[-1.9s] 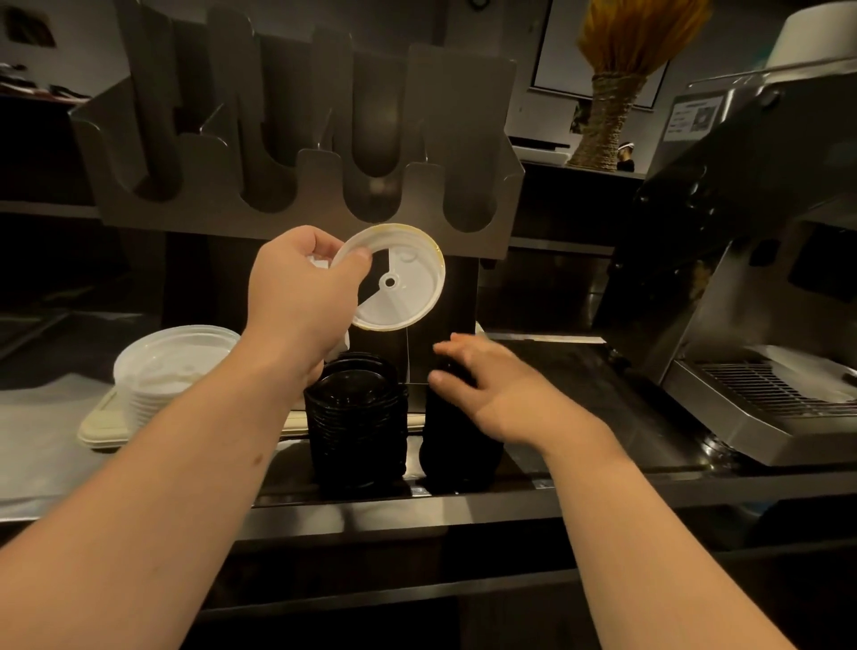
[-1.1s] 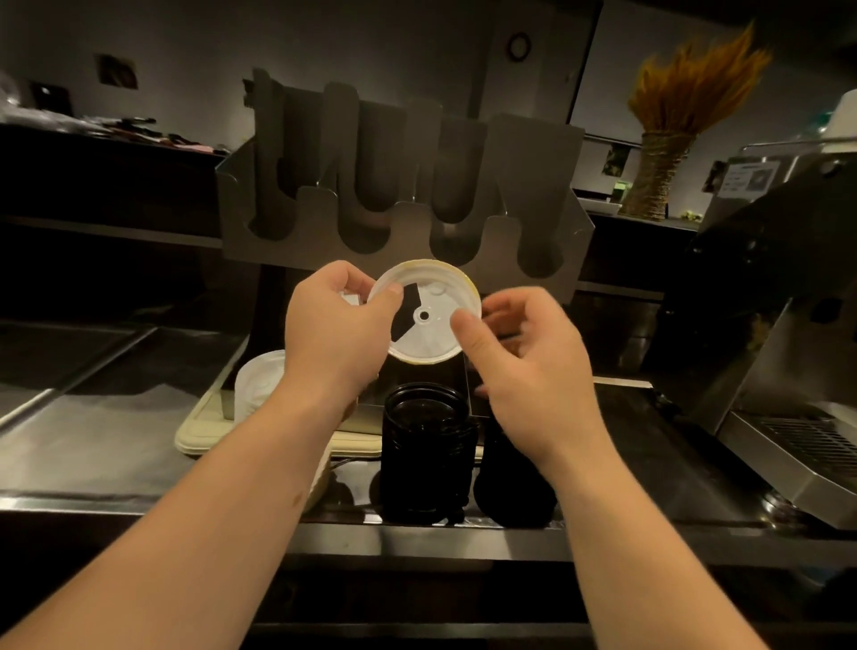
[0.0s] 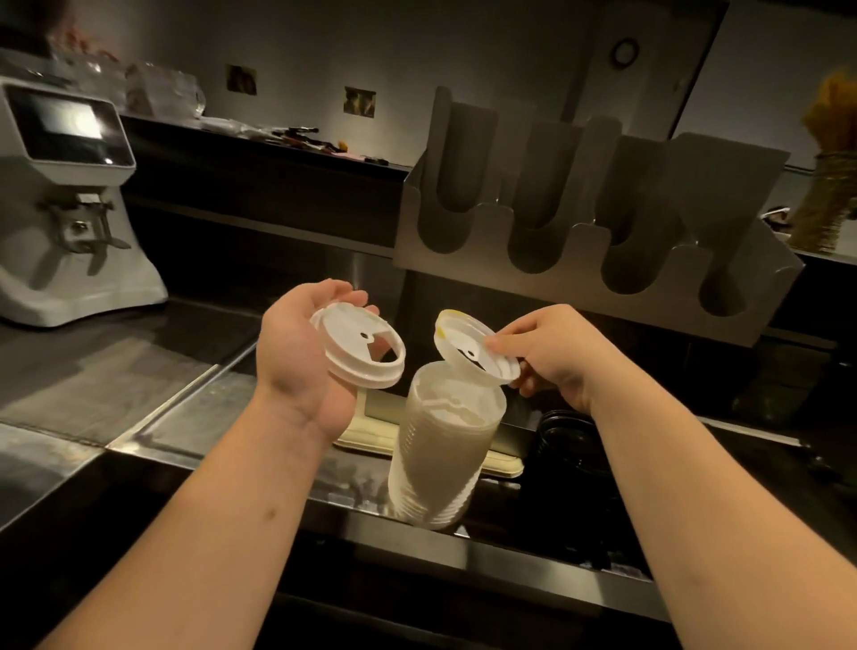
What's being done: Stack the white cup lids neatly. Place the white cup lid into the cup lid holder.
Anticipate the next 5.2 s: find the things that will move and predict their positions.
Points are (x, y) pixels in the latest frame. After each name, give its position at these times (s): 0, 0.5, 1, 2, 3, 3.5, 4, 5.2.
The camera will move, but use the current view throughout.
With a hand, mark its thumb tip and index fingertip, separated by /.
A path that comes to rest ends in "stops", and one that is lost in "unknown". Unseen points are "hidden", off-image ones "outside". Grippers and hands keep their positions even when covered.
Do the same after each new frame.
white cup lid with yellow stain: (475, 347) (463, 379) (460, 390) hidden hidden hidden hidden hidden
white cup lid: (359, 344) (337, 327) (348, 332) (473, 378) hidden hidden hidden hidden
stack of white cup lids: (445, 446) (445, 446) (445, 446) (445, 446) (445, 444) (454, 432) (464, 346) (452, 186)
left hand: (335, 287)/(358, 289) (311, 297)/(334, 305) (347, 285)/(352, 305) (515, 421)/(497, 305) (453, 473)/(416, 348) (452, 483)/(442, 362) (462, 418)/(454, 265) (454, 206)/(439, 118)
right hand: (482, 343)/(482, 350) (463, 353)/(461, 356) (450, 358)/(448, 360) (486, 364)/(484, 349) (509, 410)/(516, 376) (436, 461)/(503, 383) (448, 397)/(518, 303) (456, 184)/(485, 155)

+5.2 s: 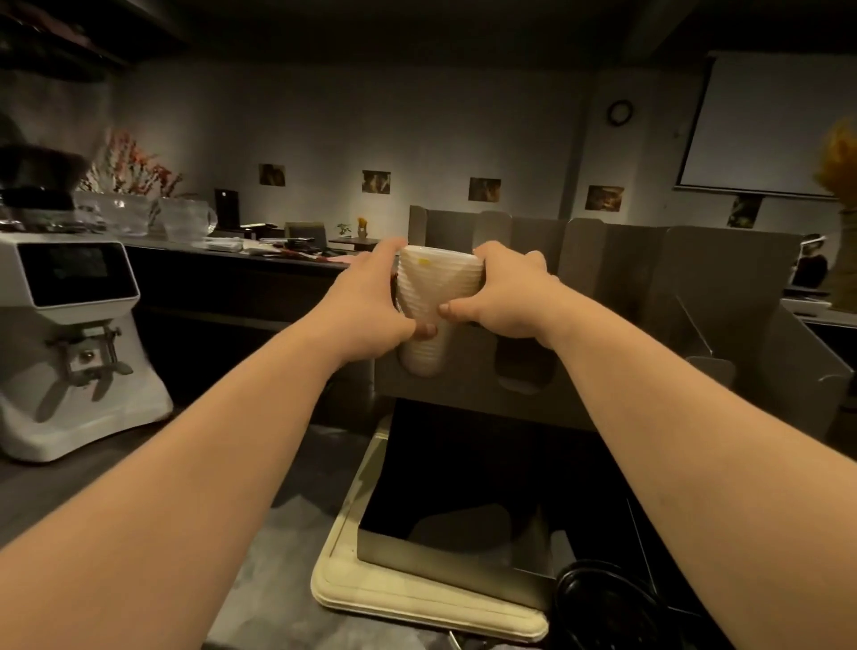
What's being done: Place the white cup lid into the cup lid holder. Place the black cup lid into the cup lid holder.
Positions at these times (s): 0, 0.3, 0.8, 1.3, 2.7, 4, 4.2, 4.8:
stack of black cup lids: (609, 617) (609, 617) (609, 617) outside (528, 318) (498, 307) stops
left hand: (435, 329)/(414, 241) (436, 353)/(395, 264) outside/(566, 581) outside/(567, 587) (561, 251)/(514, 238) (736, 569)/(750, 537) outside/(721, 617) outside/(826, 583)
right hand: (435, 305)/(466, 267) (494, 310)/(523, 257) outside/(704, 566) outside/(648, 591) (536, 286)/(566, 256) (809, 519)/(802, 472) outside outside

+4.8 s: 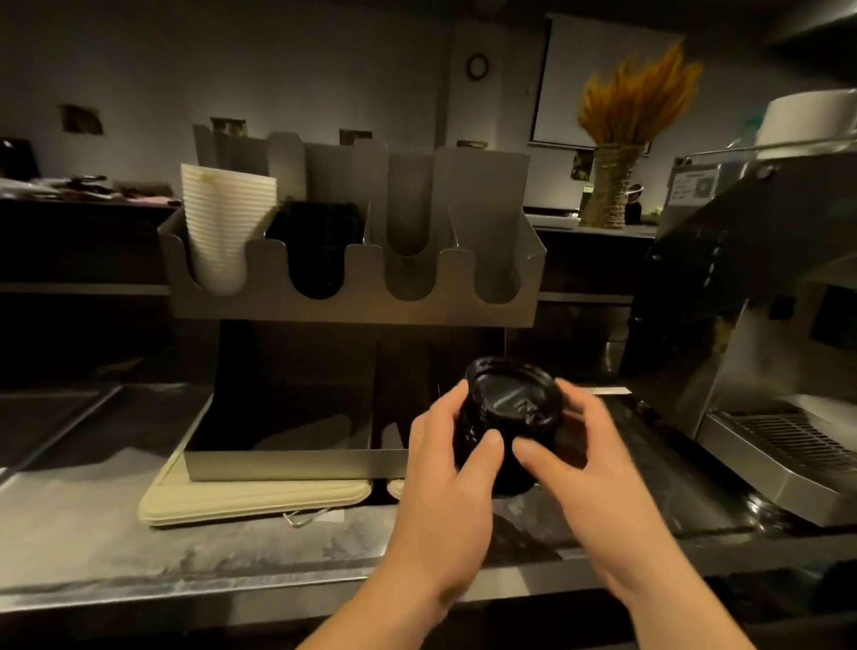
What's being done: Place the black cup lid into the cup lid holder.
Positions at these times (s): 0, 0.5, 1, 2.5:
stack of black cup lids: (509, 423) (420, 164) (416, 216) (412, 244)
left hand: (491, 416)/(481, 371) (390, 108)/(387, 110) (401, 142)/(379, 142) (370, 221)/(374, 232)
right hand: (513, 438)/(549, 373) (420, 172)/(461, 128) (411, 170)/(452, 159) (404, 242)/(414, 191)

